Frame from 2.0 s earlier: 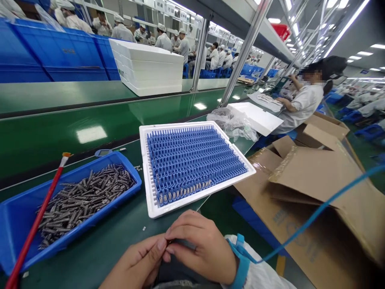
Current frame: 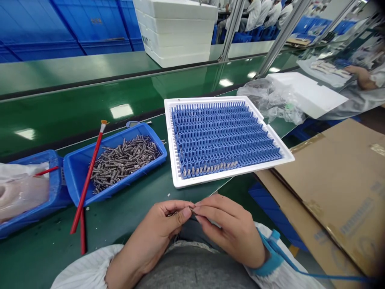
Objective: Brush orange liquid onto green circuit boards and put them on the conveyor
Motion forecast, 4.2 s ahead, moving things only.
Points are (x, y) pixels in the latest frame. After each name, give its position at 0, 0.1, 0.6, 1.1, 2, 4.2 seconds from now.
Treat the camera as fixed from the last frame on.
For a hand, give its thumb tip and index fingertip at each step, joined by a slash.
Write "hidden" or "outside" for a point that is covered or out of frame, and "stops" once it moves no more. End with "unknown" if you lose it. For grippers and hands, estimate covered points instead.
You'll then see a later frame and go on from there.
bunch of small metal springs: (172, 214) (171, 213) (168, 216) (165, 219) (171, 222) (169, 207)
small metal coil spring: (191, 209) (191, 209) (193, 216) (187, 209) (193, 218) hidden
left hand: (198, 207)/(197, 211) (196, 207)/(197, 209) (184, 210)/(194, 216) (186, 208)/(192, 212) (192, 214)/(196, 227) (183, 196)/(185, 198)
right hand: (201, 215)/(192, 215) (202, 213)/(193, 214) (196, 217)/(196, 219) (193, 215)/(193, 215) (193, 227)/(191, 226) (237, 160)/(237, 159)

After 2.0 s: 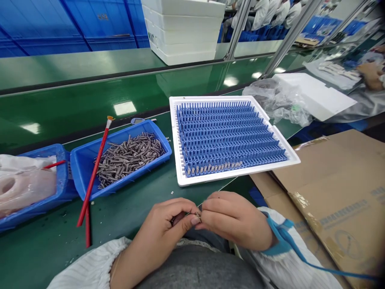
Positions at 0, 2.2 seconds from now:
bunch of small metal springs: (176, 219) (174, 204)
left hand: (197, 212)/(201, 225) (189, 193)/(189, 196)
right hand: (199, 225)/(196, 224) (243, 160)/(242, 159)

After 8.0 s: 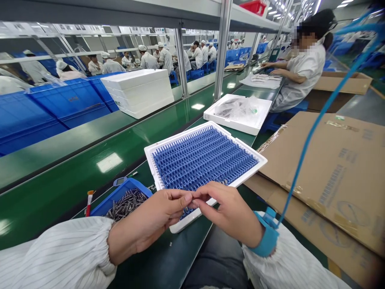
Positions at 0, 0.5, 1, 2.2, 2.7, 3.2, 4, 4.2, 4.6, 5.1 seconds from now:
small metal coil spring: hidden hidden (200, 216) (235, 179) (228, 179) (227, 179) hidden hidden hidden hidden
small metal coil spring: hidden hidden hidden hidden hidden hidden (204, 197) (221, 182) (231, 175) hidden
left hand: (199, 189)/(194, 208) (201, 197)/(194, 201) (210, 213)/(201, 224) (201, 205)/(202, 212) unknown
right hand: (195, 200)/(193, 200) (202, 207)/(192, 206) (208, 218)/(200, 214) (235, 177)/(235, 178) (224, 176)/(225, 175) (225, 177)/(226, 176) (208, 199)/(205, 197) (224, 180)/(221, 181) (229, 174)/(230, 174) (231, 174)/(232, 171)

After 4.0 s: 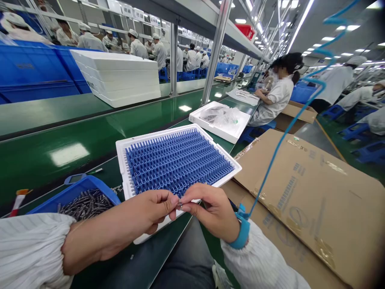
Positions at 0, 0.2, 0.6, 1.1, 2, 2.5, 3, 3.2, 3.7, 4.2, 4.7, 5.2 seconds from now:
bunch of small metal springs: hidden hidden hidden (149, 215) hidden hidden hidden (162, 201) (167, 195) hidden hidden hidden
small metal coil spring: (180, 204) (200, 188) (210, 181) hidden hidden hidden hidden hidden hidden hidden hidden hidden
left hand: (184, 196)/(171, 217) (174, 194)/(172, 213) (153, 201)/(163, 200) (158, 200)/(166, 209) unknown
right hand: (184, 207)/(181, 204) (204, 186)/(201, 187) (208, 179)/(209, 179) (210, 179)/(211, 177) unknown

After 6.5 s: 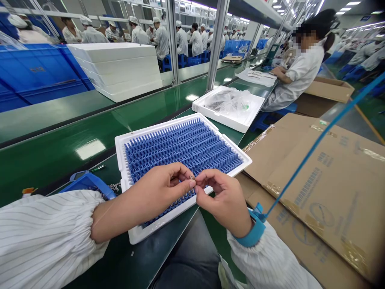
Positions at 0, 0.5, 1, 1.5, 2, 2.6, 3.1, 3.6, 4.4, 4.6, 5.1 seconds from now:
small metal coil spring: (194, 181) (208, 176) (215, 174) (213, 176) hidden hidden hidden hidden hidden hidden hidden
small metal coil spring: hidden hidden hidden hidden (192, 180) (220, 172) (218, 175) hidden hidden hidden hidden
small metal coil spring: hidden hidden hidden hidden hidden hidden hidden (186, 189) (226, 167) (221, 170) (220, 170)
left hand: (196, 182)/(193, 185) (185, 175)/(186, 179) (185, 179)/(190, 183) (191, 181)/(190, 183) (198, 183)/(193, 179) (179, 186)/(188, 177) (186, 182)/(193, 177) (191, 180)/(197, 180) (190, 176)/(192, 178) (190, 179)/(191, 181) (191, 180)/(191, 181)
right hand: (198, 187)/(195, 183) (217, 176)/(210, 177) (214, 172)/(214, 172) (213, 175)/(212, 174) (196, 185)/(195, 178) (219, 167)/(220, 169) (215, 171)/(219, 172) (202, 185)/(202, 180) (227, 166)/(227, 167) (219, 167)/(221, 169) (217, 169)/(219, 168)

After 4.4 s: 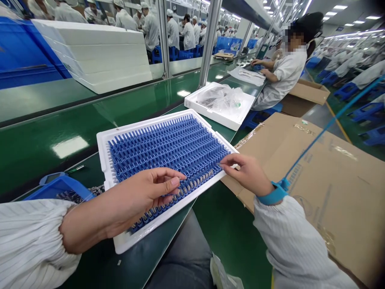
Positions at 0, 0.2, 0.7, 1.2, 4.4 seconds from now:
small metal coil spring: (220, 165) (214, 168) (213, 168) (213, 170) hidden
right hand: (221, 164)/(221, 165) (213, 166)/(214, 167) (210, 168)/(212, 167) (212, 169)/(211, 169) (218, 167)/(215, 169)

